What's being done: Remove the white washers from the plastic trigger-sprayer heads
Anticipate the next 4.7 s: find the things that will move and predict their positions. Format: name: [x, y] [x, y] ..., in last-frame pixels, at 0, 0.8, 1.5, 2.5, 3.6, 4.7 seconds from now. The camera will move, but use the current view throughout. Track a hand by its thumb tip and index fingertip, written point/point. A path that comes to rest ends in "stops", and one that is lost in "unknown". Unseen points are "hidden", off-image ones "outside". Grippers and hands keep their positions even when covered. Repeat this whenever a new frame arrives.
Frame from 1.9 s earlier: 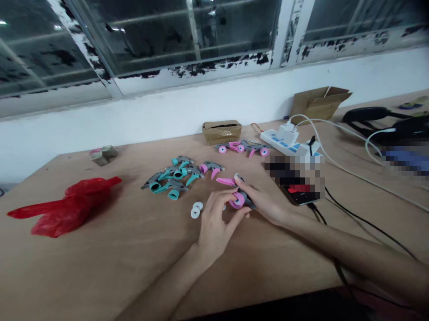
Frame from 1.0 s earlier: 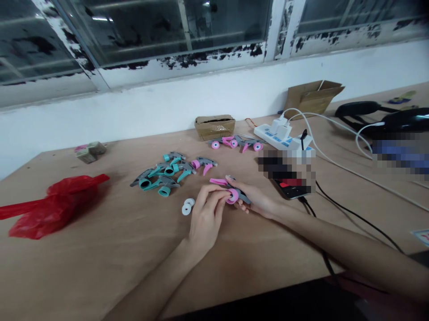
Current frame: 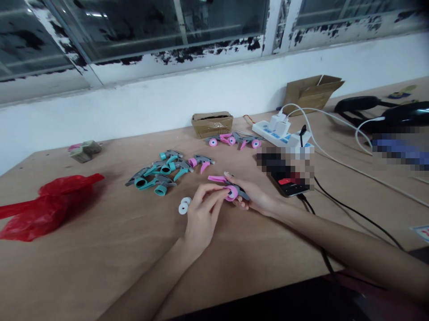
pink and grey trigger-sprayer head: [231, 188] [232, 189] [231, 188] [231, 187] [211, 184] [212, 188]
white washer: [231, 193] [232, 193] hidden hidden [219, 187] [222, 190]
left hand: [223, 197]/[232, 192] [227, 198]/[231, 194] [227, 202]/[232, 191] [224, 203]/[233, 192] [221, 193]/[218, 184] [220, 193]/[221, 184]
right hand: [226, 174]/[233, 196] [225, 175]/[235, 194] [228, 176]/[230, 194] [230, 175]/[232, 194] [229, 188]/[227, 189] [229, 188]/[222, 190]

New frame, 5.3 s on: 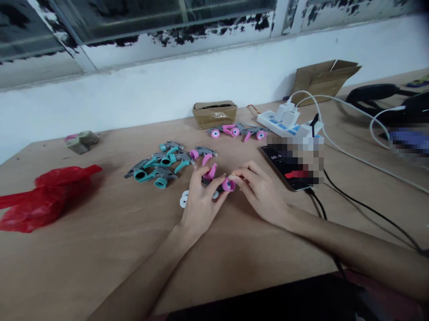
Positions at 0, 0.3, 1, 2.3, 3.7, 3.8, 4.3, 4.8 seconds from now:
pink and grey trigger-sprayer head: [218, 182] [216, 180] [218, 180] [228, 184] [223, 185] [222, 187] [222, 186] [223, 183]
left hand: [224, 188]/[226, 179] [226, 187]/[224, 177] [229, 190]/[227, 177] [231, 194]/[237, 184] [225, 192]/[230, 181] stops
right hand: [236, 179]/[229, 182] [236, 185]/[226, 183] [237, 182]/[228, 184] [238, 189]/[231, 180] [240, 190]/[244, 197] [240, 192]/[243, 201] [238, 194]/[239, 203] [238, 191]/[238, 199]

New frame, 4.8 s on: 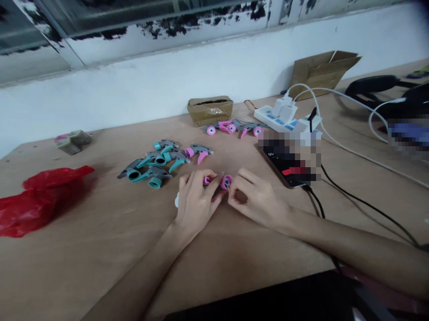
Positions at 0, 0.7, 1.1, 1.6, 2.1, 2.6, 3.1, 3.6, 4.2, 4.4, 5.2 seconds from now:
pink and grey trigger-sprayer head: [218, 182] [216, 186] [214, 181] [175, 164] [173, 164] [151, 161] [166, 164] [161, 166] stops
pink and grey trigger-sprayer head: [233, 126] [233, 126] [233, 126] [233, 126] [233, 126] [233, 126] [233, 126] [233, 126] [228, 126] [228, 117] [222, 180]
small pile of white washers: [177, 200] [177, 200] [177, 200] [177, 200] [177, 200] [205, 193] [226, 188] [231, 187] stops
white washer: [227, 183] [238, 167] [245, 156] [214, 197] [211, 205] hidden hidden hidden hidden hidden hidden
white washer: [232, 128] [232, 128] [232, 128] [232, 128] [232, 128] [232, 128] [232, 128] [232, 128] [229, 118] [227, 115] [220, 180]
left hand: [220, 188]/[222, 179] [224, 189]/[223, 181] [222, 186]/[219, 178] [191, 168]/[182, 157] [189, 167]/[178, 158] [167, 159]/[156, 153] [178, 164]/[171, 155] [171, 165]/[162, 160] [224, 198]/[229, 191] [223, 198]/[228, 196] [211, 189]/[212, 186]
right hand: [234, 191]/[234, 199] [233, 191]/[224, 187] [250, 161]/[257, 160] [218, 201]/[213, 203] [208, 203]/[206, 197] [170, 214]/[165, 205] [231, 193]/[220, 176] [238, 142]/[235, 137] [227, 131]/[226, 125] [223, 121]/[226, 115] [219, 190]/[216, 179]

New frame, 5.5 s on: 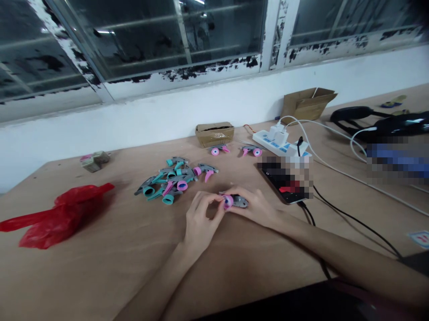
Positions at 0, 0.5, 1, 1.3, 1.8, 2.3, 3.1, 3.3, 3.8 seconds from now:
pink and grey trigger-sprayer head: [232, 200] [223, 208] [221, 211] [222, 209] [222, 204] stops
left hand: [222, 204]/[224, 202] [212, 188]/[231, 202] [222, 201]/[225, 197] [224, 200]/[226, 200] [226, 200]/[226, 194] [226, 200]/[228, 193] [227, 199]/[229, 194] [225, 197]/[227, 189] [226, 201]/[228, 192]
right hand: [226, 208]/[223, 200] [230, 213]/[217, 194] [233, 201]/[228, 200] [233, 197]/[226, 198] [234, 196]/[225, 198] [234, 192]/[228, 197] [234, 192]/[228, 194] [234, 193]/[229, 195] [231, 203]/[230, 187]

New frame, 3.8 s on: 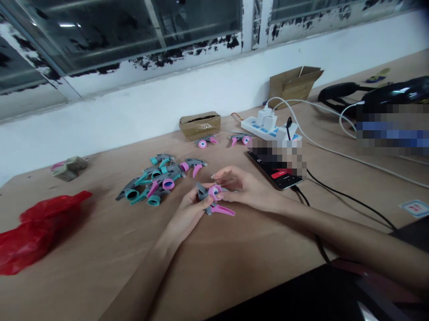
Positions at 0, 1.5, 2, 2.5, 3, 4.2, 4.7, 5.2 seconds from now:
white washer: [217, 192] [216, 191] [215, 190] [217, 191] [217, 190] [223, 192] [224, 190] [225, 188]
left hand: [213, 197]/[216, 186] [214, 194]/[214, 184] [212, 193]/[214, 184] [214, 194]/[216, 185] [214, 194]/[216, 186] [219, 197]/[219, 190] [222, 198]/[220, 188] [217, 194]/[215, 185]
right hand: [219, 198]/[217, 180] [219, 192]/[216, 189] [219, 193]/[214, 189] [219, 193]/[218, 191] [221, 195]/[219, 181] [224, 202]/[215, 185] [227, 195]/[220, 184] [225, 189]/[228, 180]

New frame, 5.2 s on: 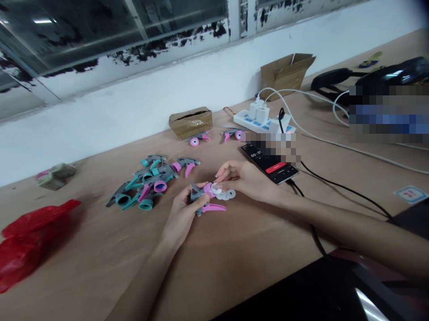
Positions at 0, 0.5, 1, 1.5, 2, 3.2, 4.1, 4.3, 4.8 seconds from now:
pink and grey trigger-sprayer head: [204, 197] [194, 194] [180, 188] stops
pink and grey trigger-sprayer head: [199, 139] [199, 139] [199, 139] [199, 139] [207, 141] [226, 217] [236, 198] stops
left hand: [209, 195]/[207, 185] [194, 186]/[195, 178] [187, 187]/[175, 173] [186, 145]/[185, 140] [201, 148]/[197, 140] [191, 198]/[197, 192] [222, 207]/[223, 205] [223, 207]/[226, 201] [220, 207]/[229, 197]
right hand: [218, 189]/[220, 180] [223, 190]/[222, 186] [221, 179]/[221, 180] [220, 183]/[221, 181] [225, 149]/[223, 156] [224, 224]/[225, 219] [215, 184]/[214, 196] [216, 183]/[215, 195] [215, 185]/[221, 199]

